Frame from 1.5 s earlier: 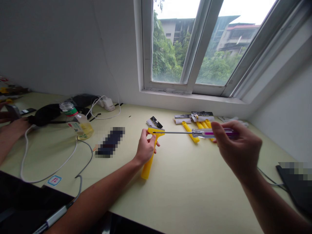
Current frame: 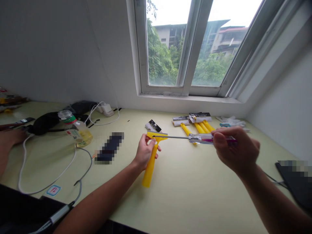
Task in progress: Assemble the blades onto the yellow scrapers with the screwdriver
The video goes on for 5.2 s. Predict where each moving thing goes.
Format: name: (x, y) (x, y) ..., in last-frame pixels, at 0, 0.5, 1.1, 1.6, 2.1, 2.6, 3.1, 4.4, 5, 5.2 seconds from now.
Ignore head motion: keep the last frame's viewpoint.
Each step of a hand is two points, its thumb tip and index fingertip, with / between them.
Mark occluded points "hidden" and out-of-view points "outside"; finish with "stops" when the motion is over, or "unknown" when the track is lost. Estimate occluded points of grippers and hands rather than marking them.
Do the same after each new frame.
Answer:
purple-handled screwdriver: (196, 138) (194, 141) (196, 131) (174, 135) (176, 136) (176, 136) (176, 136) hidden (166, 133) (159, 129)
yellow scraper: (152, 157) (148, 158) (146, 152) (143, 145) (141, 142) (134, 126) (156, 140) (183, 154) (193, 130) (193, 130)
black and white card sleeve: (153, 127) (153, 127) (153, 127) (153, 127) (150, 128) (162, 156) (167, 151) (177, 129) (187, 118) (188, 120)
left hand: (158, 138)/(153, 139) (157, 138)/(153, 139) (151, 134)/(147, 134) (143, 132)/(139, 129) (140, 131)/(137, 129) (131, 117)/(129, 116) (156, 131)/(149, 131) (172, 127)/(168, 124) (181, 147)/(181, 145) (169, 141)/(167, 143)
right hand: (214, 135)/(215, 137) (210, 144)/(207, 134) (209, 132)/(206, 125) (179, 140)/(182, 140) (153, 132)/(156, 131) (173, 150)/(173, 151) (169, 150)/(170, 146) (176, 146)/(175, 129) (183, 123)/(185, 120) (187, 121)/(191, 118)

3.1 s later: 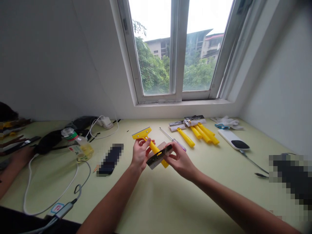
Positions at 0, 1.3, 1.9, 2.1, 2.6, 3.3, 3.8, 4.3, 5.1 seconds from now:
purple-handled screwdriver: (173, 140) hidden (161, 139) (154, 136) (145, 141) stops
yellow scraper: (153, 147) (179, 157) (190, 133) (189, 133) hidden hidden hidden hidden hidden
black and white card sleeve: (159, 155) (168, 134) (181, 122) (182, 124) hidden hidden hidden hidden hidden
bunch of yellow scrapers in card sleeves: (196, 130) (196, 130) (196, 130) (196, 130) (183, 131) (167, 134) (170, 132) stops
left hand: (151, 138)/(145, 139) (166, 133)/(163, 130) (178, 151)/(178, 149) (166, 146)/(165, 148) (203, 143)/(198, 132) (166, 143)/(167, 135) (167, 139)/(167, 128) (162, 137)/(163, 128) (168, 140)/(171, 132)
right hand: (165, 155)/(166, 151) (171, 151)/(169, 134) (179, 127)/(181, 124) (182, 124)/(186, 121) (194, 128)/(195, 122) (172, 133)/(175, 126) (179, 130)/(182, 125) (182, 132)/(186, 124) (183, 133)/(185, 127)

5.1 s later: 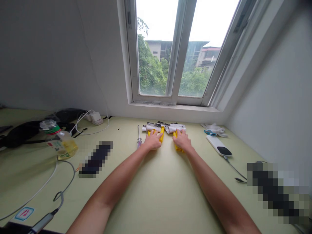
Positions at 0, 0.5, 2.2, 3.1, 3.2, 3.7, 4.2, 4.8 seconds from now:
yellow scraper: hidden hidden (186, 140) (166, 149) (169, 161) (162, 170) (152, 174) (152, 175)
black and white card sleeve: hidden hidden (183, 129) (161, 139) (162, 141) (155, 150) (158, 152) (160, 156)
left hand: (159, 142)/(163, 133) (165, 143)/(164, 135) (176, 140)/(180, 132) unknown
right hand: (174, 136)/(177, 130) (171, 131)/(175, 127) (184, 135)/(185, 138) (165, 152)/(169, 157) (164, 156)/(167, 161) (158, 169)/(155, 166) (175, 151)/(174, 154) (172, 156)/(169, 158)

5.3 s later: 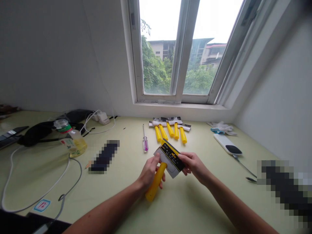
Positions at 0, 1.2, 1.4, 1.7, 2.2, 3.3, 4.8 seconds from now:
purple-handled screwdriver: (145, 140) (145, 140) (145, 140) (145, 140) (145, 140) (205, 131) (197, 134)
yellow scraper: (160, 174) (184, 170) (179, 179) (169, 178) (165, 186) (165, 180) (155, 172)
black and white card sleeve: (170, 159) (135, 132) (133, 134) (133, 138) (132, 138) (144, 142) (144, 142)
left hand: (159, 153)/(166, 160) (130, 136)/(126, 127) (127, 138)/(124, 130) (128, 141)/(128, 136) (128, 141)/(127, 136) (173, 179)/(172, 158) (162, 157)/(166, 152)
right hand: (176, 155)/(177, 164) (189, 145)/(188, 150) (179, 152)/(179, 158) (174, 153)/(174, 159) (147, 144)/(151, 138) (233, 109)/(225, 113) (225, 117)/(222, 119)

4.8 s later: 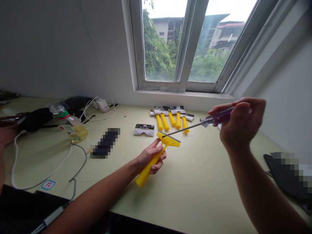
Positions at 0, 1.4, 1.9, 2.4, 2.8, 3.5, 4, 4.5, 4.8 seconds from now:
purple-handled screwdriver: (204, 122) (196, 129) (188, 129) (187, 130) (181, 127) (174, 125) (179, 125) (177, 124) (180, 125)
yellow scraper: (156, 159) (155, 161) (155, 166) (165, 157) (163, 156) stops
left hand: (163, 145)/(167, 141) (165, 151)/(166, 145) (167, 156)/(166, 157) (166, 160)/(163, 160) (164, 157)/(169, 151) (163, 158)/(174, 154) stops
right hand: (245, 102)/(238, 105) (213, 111)/(212, 106) (201, 115)/(198, 109) (192, 117)/(193, 111) (184, 109)/(184, 107) (174, 108)/(175, 110) (177, 110)/(179, 102) (180, 115)/(177, 103) (182, 116)/(180, 106)

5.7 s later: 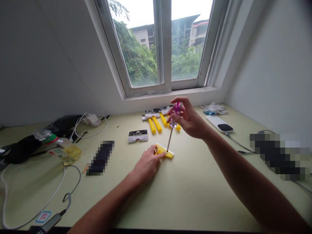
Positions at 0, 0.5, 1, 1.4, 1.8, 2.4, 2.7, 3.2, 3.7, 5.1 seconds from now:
purple-handled screwdriver: (173, 125) (170, 127) (170, 126) (170, 126) (170, 126) (169, 127) (169, 127) (166, 130) (170, 130) (171, 132)
right hand: (172, 116)/(171, 104) (168, 118)/(168, 107) (170, 117)/(169, 106) (169, 117)/(169, 106) (169, 117)/(169, 107) (169, 119)/(168, 108) (168, 119)/(168, 108) (161, 126)/(164, 111) (168, 120)/(168, 115) (164, 115)/(165, 115)

